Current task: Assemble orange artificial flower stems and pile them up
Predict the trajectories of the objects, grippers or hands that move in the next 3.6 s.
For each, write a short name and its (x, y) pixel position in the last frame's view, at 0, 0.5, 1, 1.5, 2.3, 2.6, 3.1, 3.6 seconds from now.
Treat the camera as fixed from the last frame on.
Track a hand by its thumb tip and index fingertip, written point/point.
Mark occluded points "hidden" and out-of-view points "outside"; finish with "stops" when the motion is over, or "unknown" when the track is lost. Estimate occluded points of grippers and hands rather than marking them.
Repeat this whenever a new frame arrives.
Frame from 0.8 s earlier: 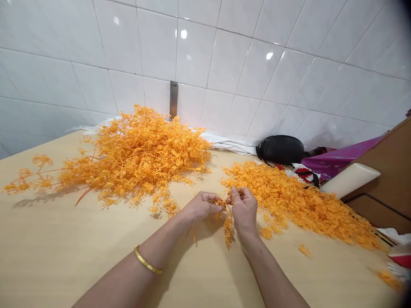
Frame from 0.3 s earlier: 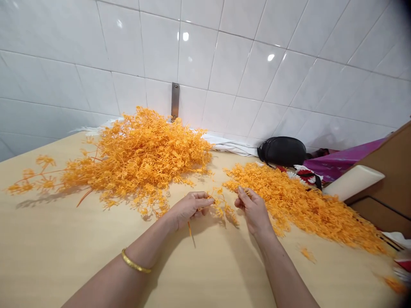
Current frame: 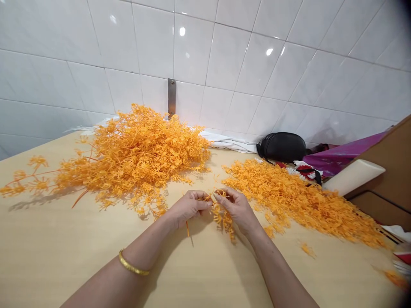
orange artificial flower sprig: (215, 204) (216, 208) (220, 210) (202, 195) (208, 198) (203, 204) (207, 202) (209, 206)
left hand: (217, 203)/(212, 206) (221, 210)/(219, 214) (228, 212)/(220, 217) (208, 191)/(203, 196) (214, 200)/(211, 203) (211, 188)/(209, 205) (217, 198)/(211, 202) (219, 202)/(215, 209)
right hand: (217, 194)/(215, 195) (234, 184)/(235, 195) (258, 179)/(258, 192) (225, 191)/(222, 201) (215, 195)/(217, 200) (219, 193)/(220, 197) (212, 198)/(217, 206) (226, 190)/(232, 201)

